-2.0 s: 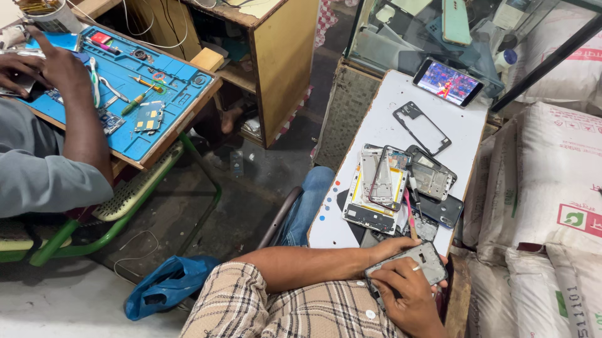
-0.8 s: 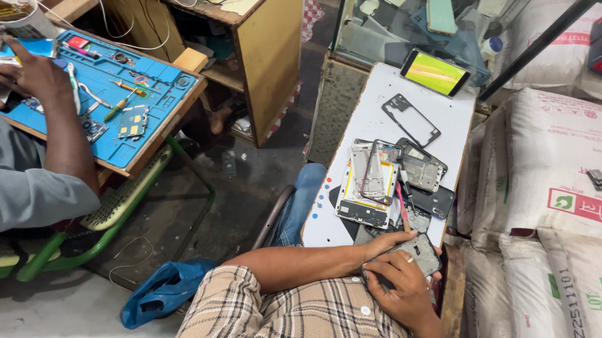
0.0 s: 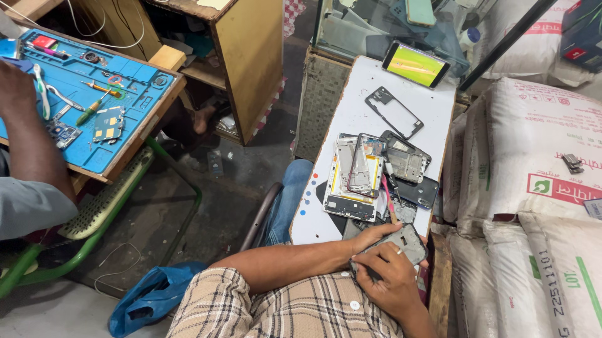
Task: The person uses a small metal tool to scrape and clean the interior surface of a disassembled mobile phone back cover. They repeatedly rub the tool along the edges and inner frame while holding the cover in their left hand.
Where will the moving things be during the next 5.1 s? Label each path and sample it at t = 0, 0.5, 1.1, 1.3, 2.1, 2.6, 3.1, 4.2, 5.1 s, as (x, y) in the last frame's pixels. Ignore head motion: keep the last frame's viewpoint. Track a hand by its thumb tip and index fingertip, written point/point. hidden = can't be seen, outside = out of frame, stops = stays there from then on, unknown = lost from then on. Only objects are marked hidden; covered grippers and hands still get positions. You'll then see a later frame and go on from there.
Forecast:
grey phone cover frame: (393, 252) (388, 255) (392, 258) (396, 257) (404, 253) (395, 234) (412, 269) (408, 261) (399, 263)
small metal scraping tool: (371, 272) (392, 250) (423, 220) (420, 215) (438, 227) (445, 237) (454, 249) (463, 249) (443, 242)
left hand: (402, 225)/(417, 243) (394, 218)/(413, 234) (396, 216)/(415, 233) (394, 216)/(418, 226) (395, 219)/(413, 208) (366, 198)/(389, 185) (422, 240)/(437, 280) (419, 230)/(442, 251) (409, 229)/(430, 248)
right hand: (360, 266)/(359, 257) (378, 250)/(382, 240) (414, 214)/(422, 208) (412, 211)/(422, 204) (424, 215)/(429, 214) (421, 237)/(422, 233) (437, 252)/(438, 245) (452, 238)/(459, 235) (435, 231)/(441, 227)

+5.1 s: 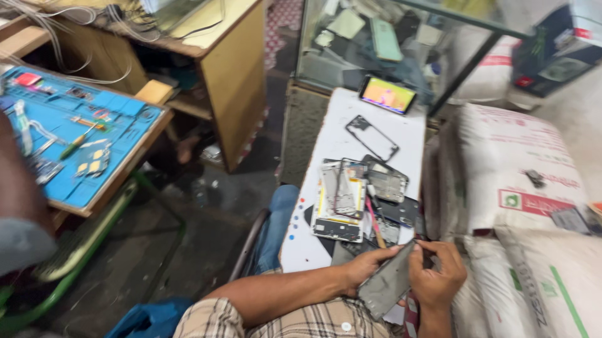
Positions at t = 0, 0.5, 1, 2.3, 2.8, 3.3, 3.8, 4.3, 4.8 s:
grey phone cover frame: (388, 281) (388, 275) (389, 273) (379, 250) (379, 261) (380, 262) (374, 244) (391, 252) (388, 275)
small metal scraping tool: (427, 256) (424, 253) (413, 256) (367, 288) hidden hidden hidden hidden hidden
left hand: (395, 246)/(416, 264) (394, 242)/(413, 265) (392, 241)/(411, 258) (373, 225)/(402, 236) (381, 235)/(400, 248) (380, 237)/(396, 250) (367, 216)/(386, 216) (346, 219)/(398, 229) (391, 249)/(410, 283)
right hand: (419, 246)/(424, 242) (414, 243)/(418, 239) (402, 246)/(409, 240) (356, 285)/(355, 277) (373, 297)/(367, 292) (372, 296)/(371, 294) (396, 267)/(393, 263) (420, 260)/(419, 254) (421, 260)/(421, 256)

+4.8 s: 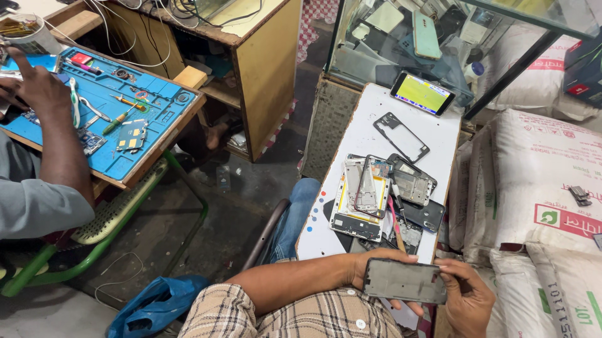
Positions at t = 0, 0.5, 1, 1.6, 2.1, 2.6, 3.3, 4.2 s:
grey phone cover frame: (405, 281) (409, 278) (406, 274) (408, 257) (412, 256) (410, 272) (412, 258) (413, 264)
small metal scraping tool: hidden (460, 273) (456, 272) (393, 285) (398, 281) (455, 266) (410, 278) (410, 279)
left hand: (412, 255)/(429, 292) (413, 252)/(429, 279) (409, 247)/(432, 271) (402, 238)/(424, 258) (403, 237)/(426, 259) (411, 246)/(433, 267) (406, 240)/(426, 263) (404, 241)/(426, 267)
right hand: (442, 270)/(443, 266) (449, 260)/(457, 254) (448, 264)/(455, 259) (384, 274)/(388, 268) (389, 272)/(390, 266) (447, 253)/(453, 250) (400, 268)/(406, 263) (399, 271)/(405, 265)

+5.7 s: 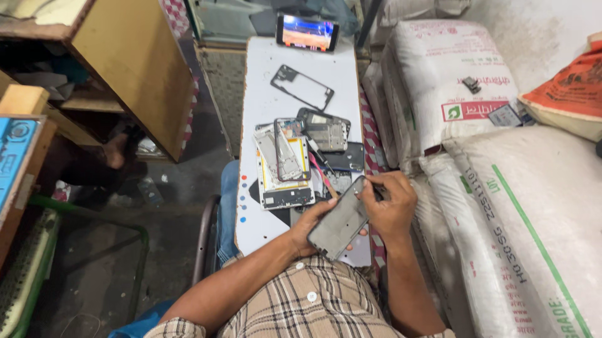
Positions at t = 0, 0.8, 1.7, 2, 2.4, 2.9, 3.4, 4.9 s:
grey phone cover frame: (341, 219) (338, 217) (336, 215) (336, 214) (335, 216) (333, 216) (340, 214) (332, 202)
small metal scraping tool: (376, 191) (375, 192) (355, 207) (358, 204) (354, 206) (351, 204) (348, 209) (315, 245)
left hand: (334, 197)/(362, 206) (328, 196)/(360, 205) (327, 195)/(350, 207) (327, 195)/(348, 204) (327, 196)/(349, 205) (327, 194)/(347, 205) (329, 194)/(350, 205) (315, 186)/(347, 184)
right hand: (367, 181)/(371, 177) (365, 183)/(367, 178) (344, 201)/(348, 198) (346, 199)/(350, 197) (342, 199)/(348, 199) (341, 198)/(345, 195) (338, 203)/(343, 197) (302, 243)/(301, 228)

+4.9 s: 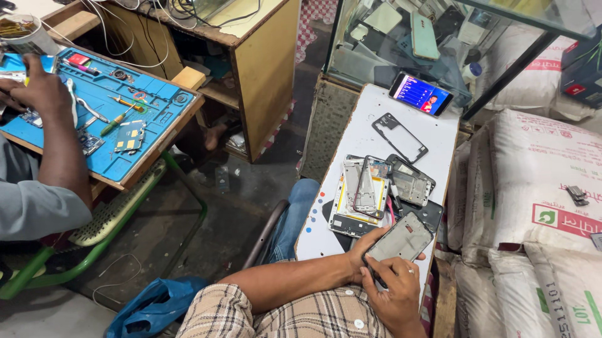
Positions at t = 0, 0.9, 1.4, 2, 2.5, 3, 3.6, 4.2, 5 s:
grey phone cover frame: (398, 246) (405, 257) (408, 269) (403, 270) (403, 272) (406, 272) (403, 275) (415, 271) (442, 290)
small metal scraping tool: (376, 278) (400, 272) (453, 251) (440, 260) (442, 259) (453, 254) (445, 257) (468, 247) hidden
left hand: (387, 224)/(419, 235) (397, 238)/(417, 257) (404, 244)/(424, 269) (403, 244)/(421, 268) (404, 245)/(425, 272) (405, 247)/(425, 268) (405, 243)/(426, 269) (407, 228)/(444, 253) (438, 248)/(463, 270)
right hand: (364, 271)/(369, 257) (389, 265)/(392, 258) (444, 242)/(451, 235) (430, 249)/(436, 243) (435, 249)/(439, 245) (446, 241)/(451, 241) (436, 245)/(442, 242) (486, 249)/(482, 243) (456, 263)/(411, 242)

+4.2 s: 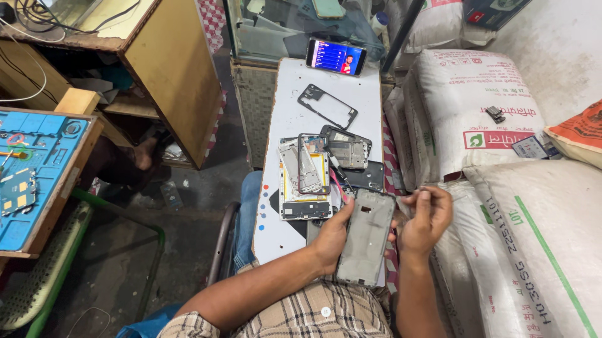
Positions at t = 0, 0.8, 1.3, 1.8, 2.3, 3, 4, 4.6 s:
grey phone cover frame: (365, 237) (393, 246) (362, 240) (361, 245) stops
small metal scraping tool: (406, 198) hidden hidden (375, 213) (371, 216) stops
left hand: (348, 198)/(386, 210) (380, 208)/(407, 221) (345, 195)/(381, 203) (348, 203)/(371, 209) (347, 203)/(368, 209) stops
right hand: (421, 195)/(417, 190) (401, 215)/(361, 207) (406, 203)/(406, 200) (365, 207)/(367, 200) (360, 210)/(362, 204) (360, 207)/(364, 204) stops

